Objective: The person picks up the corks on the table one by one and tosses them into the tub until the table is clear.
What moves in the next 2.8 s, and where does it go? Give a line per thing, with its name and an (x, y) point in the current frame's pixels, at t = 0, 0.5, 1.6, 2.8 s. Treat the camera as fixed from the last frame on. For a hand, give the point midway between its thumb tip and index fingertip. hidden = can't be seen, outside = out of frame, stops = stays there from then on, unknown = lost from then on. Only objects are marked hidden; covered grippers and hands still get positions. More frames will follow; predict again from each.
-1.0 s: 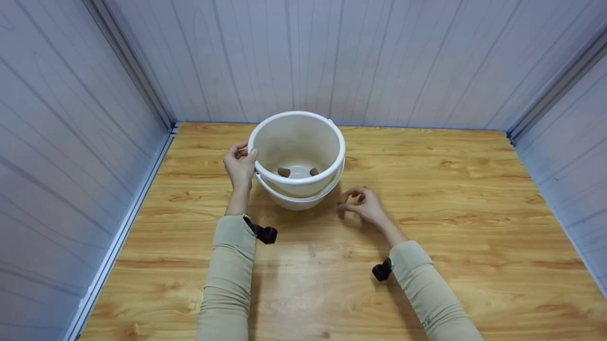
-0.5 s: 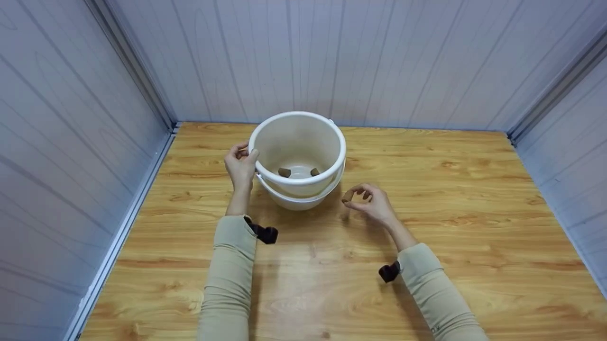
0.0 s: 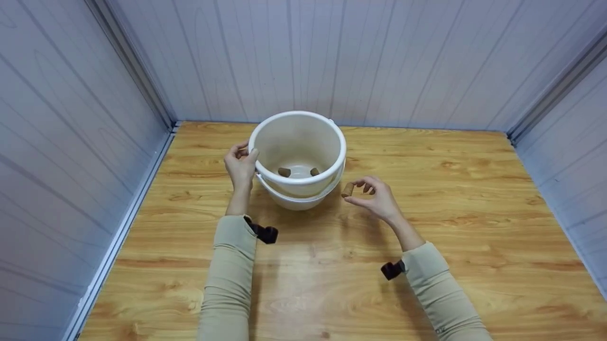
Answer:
small brown cork: (348, 189) (344, 180) (325, 150) (304, 173)
right hand: (346, 191) (342, 182) (324, 151) (311, 139)

